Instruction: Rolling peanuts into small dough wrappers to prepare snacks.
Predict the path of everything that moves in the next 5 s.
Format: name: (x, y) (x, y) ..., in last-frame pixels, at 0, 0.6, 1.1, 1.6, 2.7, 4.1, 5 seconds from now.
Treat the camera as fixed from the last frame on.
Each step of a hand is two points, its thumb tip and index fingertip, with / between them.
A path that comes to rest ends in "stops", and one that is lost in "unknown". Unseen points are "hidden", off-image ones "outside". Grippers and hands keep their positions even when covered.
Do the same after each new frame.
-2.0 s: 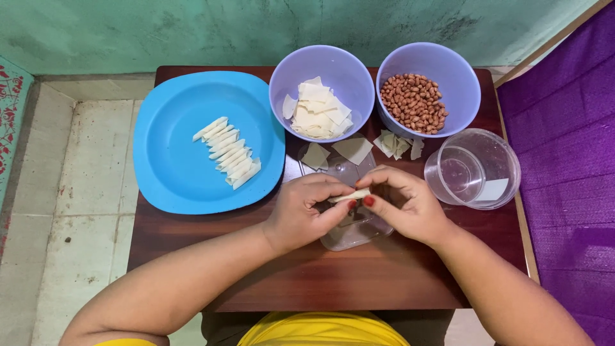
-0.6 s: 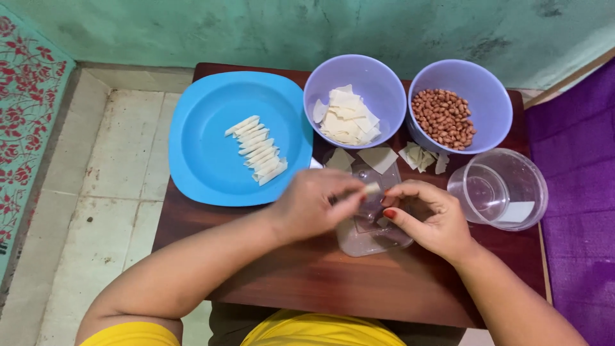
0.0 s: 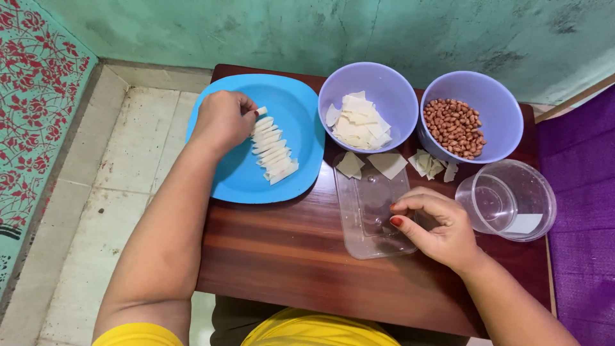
pale dough wrapper: (388, 164) (388, 164) (388, 164) (388, 164) (385, 214) (378, 211) (380, 210)
left hand: (249, 117)/(253, 117) (247, 117)/(252, 117) (252, 104)/(254, 101) (336, 135)/(341, 134) (360, 253)/(361, 233) (378, 262)/(374, 218) (380, 235)/(378, 215)
right hand: (390, 216)/(393, 211) (389, 218)/(389, 217) (400, 199)/(398, 199) (398, 199)/(391, 188) (414, 216)/(394, 201) (409, 230)/(385, 200) (460, 125)/(451, 117)

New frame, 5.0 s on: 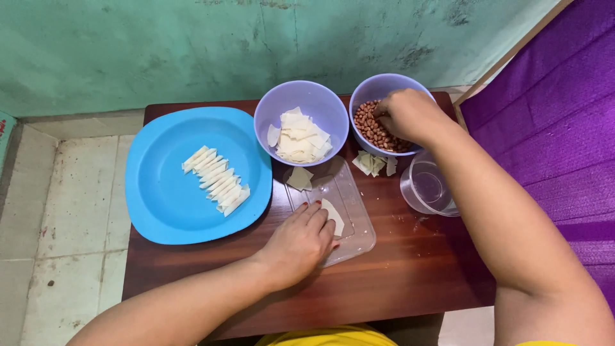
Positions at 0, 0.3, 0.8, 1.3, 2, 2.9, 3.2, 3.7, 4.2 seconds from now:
pale dough wrapper: (332, 216) (334, 222) (331, 213) (332, 215) (324, 204) (323, 203) (323, 204) (323, 206) (325, 210)
left hand: (336, 240)/(331, 222) (334, 241)/(332, 228) (342, 236)/(329, 220) (338, 233)/(329, 230) (324, 219)/(321, 217) (323, 219)/(323, 212) (321, 219)/(323, 214) (323, 225)/(322, 216) (320, 227)/(321, 219)
right hand: (387, 121)/(379, 116) (389, 122)/(381, 119) (361, 198)/(358, 190) (342, 222)/(338, 220) (341, 214)/(337, 211) (330, 213)/(328, 213) (335, 213)/(329, 215) (332, 218)/(329, 215) (338, 222)/(332, 223)

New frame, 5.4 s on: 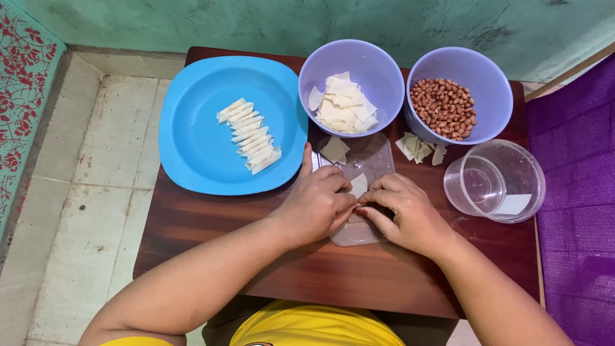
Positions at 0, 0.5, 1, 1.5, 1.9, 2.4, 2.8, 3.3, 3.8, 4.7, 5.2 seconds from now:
left hand: (353, 206)/(353, 201) (354, 201)/(353, 200) (355, 201)/(352, 198) (353, 205)/(354, 199) (356, 201)/(353, 196) (357, 202)/(355, 195) (356, 200)/(355, 191) (358, 201)/(356, 194) (360, 205)/(358, 195) (358, 198)/(352, 196) (360, 193)/(357, 191)
right hand: (364, 209)/(363, 203) (365, 204)/(369, 202) (361, 207)/(364, 202) (362, 206)/(365, 201) (365, 202)/(364, 197) (366, 201)/(365, 196) (378, 197)/(365, 193) (389, 200)/(366, 193) (387, 199)/(365, 195) (371, 201)/(366, 195) (369, 198)/(366, 191)

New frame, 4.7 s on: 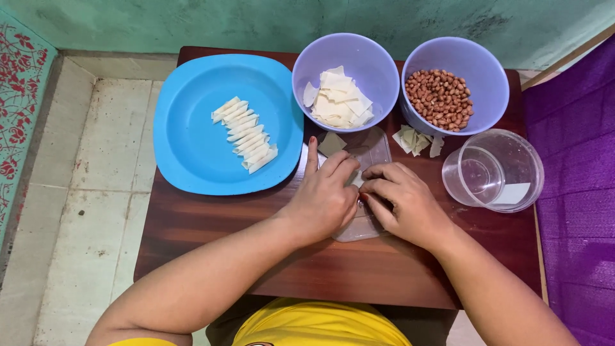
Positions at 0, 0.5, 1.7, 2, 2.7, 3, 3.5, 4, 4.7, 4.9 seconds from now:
pale dough wrapper: (358, 181) (358, 180) (361, 186) (361, 186) (364, 192) (363, 190) (360, 190) (362, 190) (367, 203) (367, 208)
left hand: (355, 194)/(349, 192) (357, 189)/(354, 186) (355, 193)/(349, 190) (355, 192)/(351, 187) (356, 188)/(353, 187) (354, 187)/(350, 186) (356, 188)/(354, 183) (355, 190)/(353, 181) (360, 208)/(372, 193) (367, 211)/(374, 201)
right hand: (369, 196)/(363, 190) (366, 193)/(363, 187) (365, 201)/(366, 193) (368, 199)/(365, 192) (378, 190)/(365, 186) (367, 196)/(365, 185) (365, 194)/(365, 188) (364, 197)/(364, 187) (375, 209)/(375, 210) (376, 213)/(375, 219)

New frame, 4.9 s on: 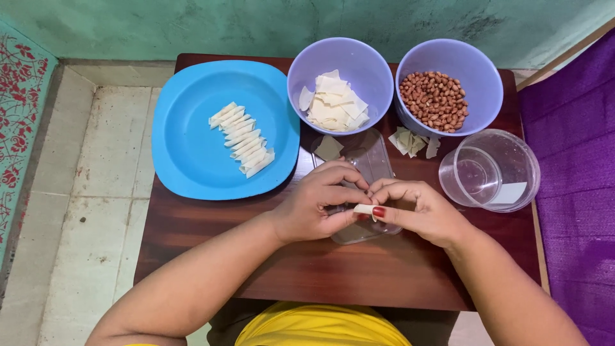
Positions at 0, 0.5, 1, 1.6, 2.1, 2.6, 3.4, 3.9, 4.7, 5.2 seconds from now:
pale dough wrapper: (365, 210) (365, 205) (353, 186) stops
left hand: (365, 212)/(371, 202) (367, 215)/(368, 203) (350, 196)/(351, 192) (349, 196)/(350, 191) (345, 197)/(343, 192) (343, 196)/(343, 192) (352, 199)/(349, 196) (349, 191)/(346, 188) stops
right hand: (374, 214)/(373, 220) (374, 209)/(366, 219) (504, 162)/(491, 167) (496, 148)/(484, 160) (430, 226)/(423, 222) (378, 245)/(386, 225) (367, 250)/(383, 223) (363, 241)/(390, 232) (365, 243)/(382, 224) (377, 240)/(390, 215)

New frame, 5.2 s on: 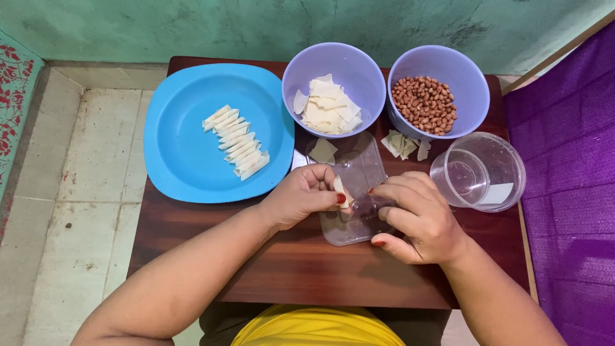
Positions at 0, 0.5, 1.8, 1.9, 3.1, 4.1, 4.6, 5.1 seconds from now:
pale dough wrapper: (342, 192) (345, 194) (349, 198) (353, 201) (358, 200) (351, 197) stops
left hand: (344, 199)/(340, 192) (347, 199)/(347, 183) (343, 202)/(361, 178) (346, 201)/(366, 177) (348, 204)/(357, 175) (349, 203)/(355, 172) (349, 205)/(352, 178) (349, 202)/(351, 170)
right hand: (370, 244)/(383, 218) (371, 239)/(380, 218) (352, 213)/(360, 195) (346, 212)/(358, 198) (360, 207)/(362, 201) (364, 204)/(360, 207) (360, 203)/(361, 201) (360, 202)/(361, 199)

